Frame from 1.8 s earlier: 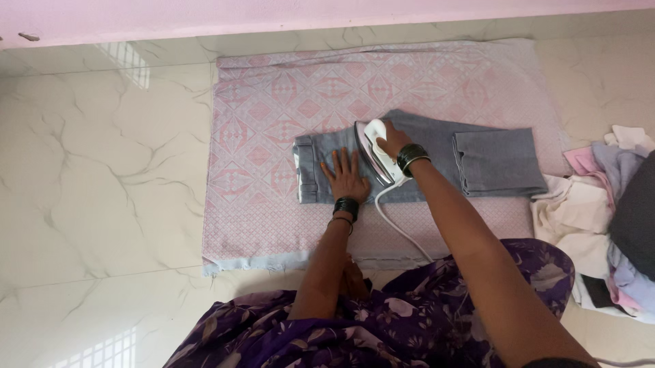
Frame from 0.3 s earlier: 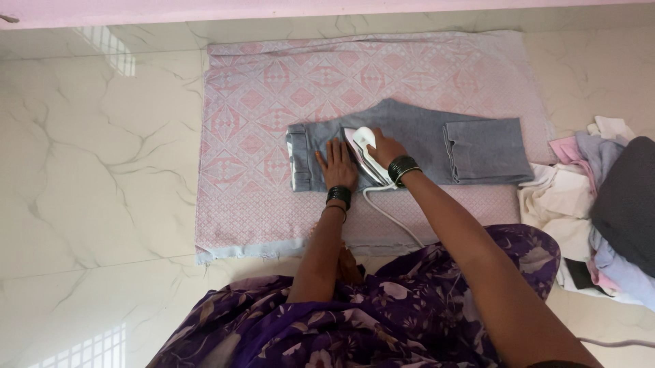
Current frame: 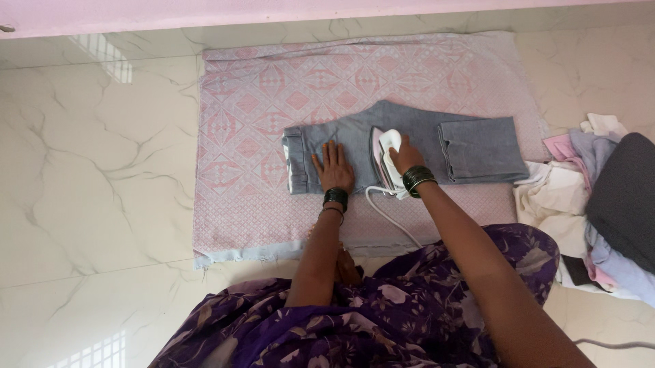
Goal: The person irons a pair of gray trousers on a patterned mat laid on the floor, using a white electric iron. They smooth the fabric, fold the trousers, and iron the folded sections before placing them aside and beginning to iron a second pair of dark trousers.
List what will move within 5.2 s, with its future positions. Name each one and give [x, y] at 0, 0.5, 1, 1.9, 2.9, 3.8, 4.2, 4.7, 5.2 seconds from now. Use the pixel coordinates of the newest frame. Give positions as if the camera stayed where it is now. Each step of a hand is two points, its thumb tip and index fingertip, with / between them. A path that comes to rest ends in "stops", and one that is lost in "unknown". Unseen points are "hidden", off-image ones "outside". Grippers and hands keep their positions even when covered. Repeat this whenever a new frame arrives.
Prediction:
white electric iron: [390, 159] [395, 139] [408, 155] [422, 153] [431, 152] [432, 184] [431, 210] [430, 217] [430, 217]
gray trousers: [409, 141] [409, 141] [409, 141] [409, 141] [409, 141] [409, 141] [397, 159] stops
left hand: [347, 164]/[339, 144] [347, 163]/[340, 144] [346, 166]/[339, 147] [346, 166]/[340, 147] [345, 167]/[339, 148] [339, 162]/[337, 154] [299, 166]/[276, 163] [297, 164]/[279, 167] [292, 159]/[280, 163]
right hand: [390, 150]/[404, 138] [396, 127]/[410, 119] [407, 142]/[425, 132] [423, 140]/[441, 129] [435, 137]/[450, 133] [434, 174]/[449, 169] [427, 208]/[427, 196] [441, 164]/[453, 162] [444, 172]/[460, 163]

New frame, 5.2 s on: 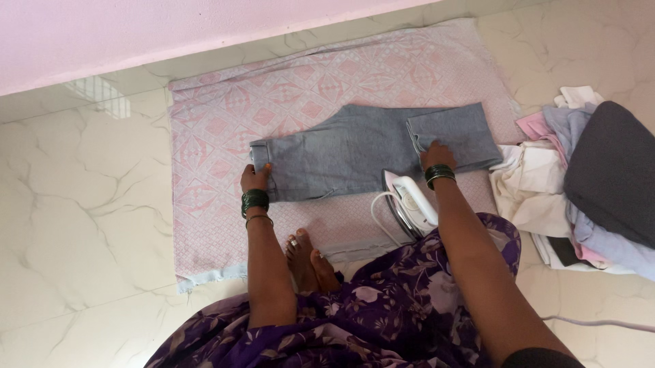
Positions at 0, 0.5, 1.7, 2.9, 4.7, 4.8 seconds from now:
gray trousers: [370, 148] [368, 147] [366, 144] [357, 132] [261, 92] [284, 84]
left hand: [269, 165]/[259, 170] [271, 164]/[261, 171] [272, 170]/[265, 160] [248, 120]/[251, 111] outside outside
right hand: [421, 156]/[435, 145] [436, 146]/[439, 144] [443, 155]/[458, 142] [413, 159]/[407, 152] [456, 109]/[460, 98] [502, 100]/[504, 91]

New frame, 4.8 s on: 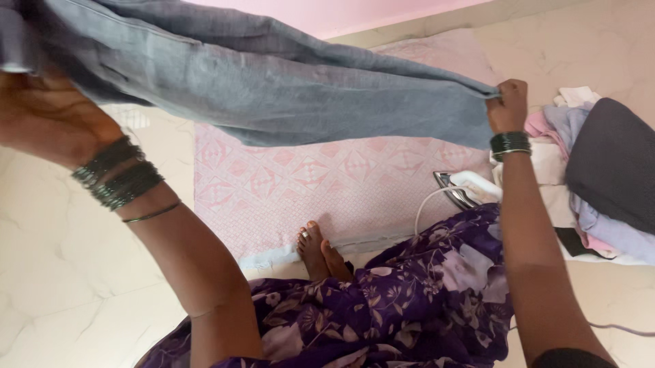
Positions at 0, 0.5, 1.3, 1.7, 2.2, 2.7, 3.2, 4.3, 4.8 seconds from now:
gray trousers: [281, 87] [360, 130] [344, 128] [321, 147] [332, 141] [332, 136] [330, 134] [328, 133] [336, 135]
left hand: [26, 70]/outside [183, 111]/[177, 112] [221, 169]/[196, 172] [183, 187]/[164, 185] [345, 186]/[341, 160] [336, 180]/[338, 161] [336, 179]/[336, 161] [333, 177]/[329, 158] [329, 179]/[332, 160]
right hand: [489, 100]/[491, 91] [553, 113]/[552, 109] [435, 131]/[445, 127] [440, 139]/[447, 133] [449, 127]/[458, 120] [480, 111]/[482, 103] [475, 111]/[477, 113] [464, 105]/[480, 102] [481, 114]/[486, 114]

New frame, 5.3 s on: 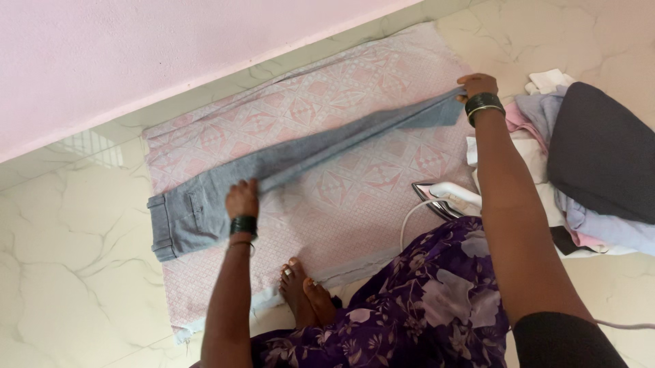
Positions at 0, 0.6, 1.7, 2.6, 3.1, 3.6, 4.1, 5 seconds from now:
white electric iron: [446, 198] [446, 198] [435, 170] [398, 171] [395, 172] stops
gray trousers: [305, 153] [311, 177] [304, 177] stops
left hand: [248, 185]/[252, 181] [254, 234]/[271, 223] [305, 209]/[309, 195] [304, 201]/[300, 189] [395, 123]/[395, 122] [400, 119]/[402, 118] [403, 117]/[402, 119] [290, 195]/[269, 182]
right hand: [466, 79]/[460, 77] [460, 138]/[455, 133] [438, 170]/[441, 168] [403, 167]/[413, 153] [401, 170]/[408, 159] [400, 169]/[407, 158] [399, 170]/[407, 159] [390, 173]/[402, 163]

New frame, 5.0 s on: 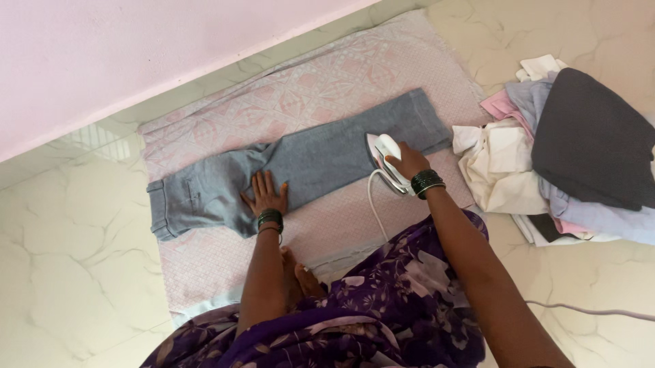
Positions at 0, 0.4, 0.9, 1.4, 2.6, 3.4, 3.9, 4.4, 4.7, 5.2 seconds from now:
white electric iron: [389, 162] [328, 174] [394, 132] [398, 134] [391, 140] [343, 163] [327, 138] [311, 182] [304, 165] [297, 156]
right hand: [384, 158]/[395, 150] [330, 171]/[338, 160] [396, 126]/[413, 118] [399, 129]/[417, 122] [387, 132]/[402, 128] [340, 156]/[353, 148] [322, 133]/[336, 126] [305, 176]/[317, 165] [297, 160]/[310, 151] [290, 151]/[304, 140]

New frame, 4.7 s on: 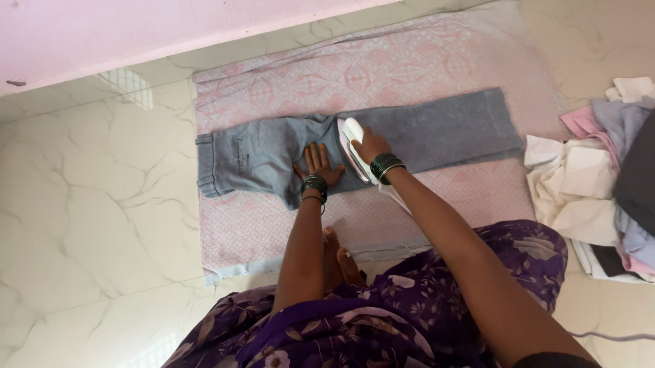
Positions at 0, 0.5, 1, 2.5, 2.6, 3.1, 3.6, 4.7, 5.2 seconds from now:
white electric iron: [356, 148] [350, 137] [371, 145] [440, 199] [440, 199] [440, 199] [440, 199] [438, 195] [483, 181]
gray trousers: [340, 151] [340, 151] [340, 151] [352, 148] [353, 149] [336, 148] [334, 146] [344, 142] [346, 148]
left hand: [345, 167]/[321, 145] [342, 163]/[322, 144] [341, 166]/[321, 144] [340, 167]/[319, 144] [340, 166]/[319, 144] [339, 165]/[318, 143] [348, 165]/[328, 143] [363, 160]/[356, 153] [380, 173]/[385, 163]
right hand: [353, 143]/[366, 134] [346, 131]/[361, 122] [370, 139]/[385, 129] [505, 138]/[514, 148] [500, 134]/[505, 142] [427, 126]/[428, 125] [427, 121]/[436, 126] [435, 182]/[436, 155] [491, 160]/[505, 146]

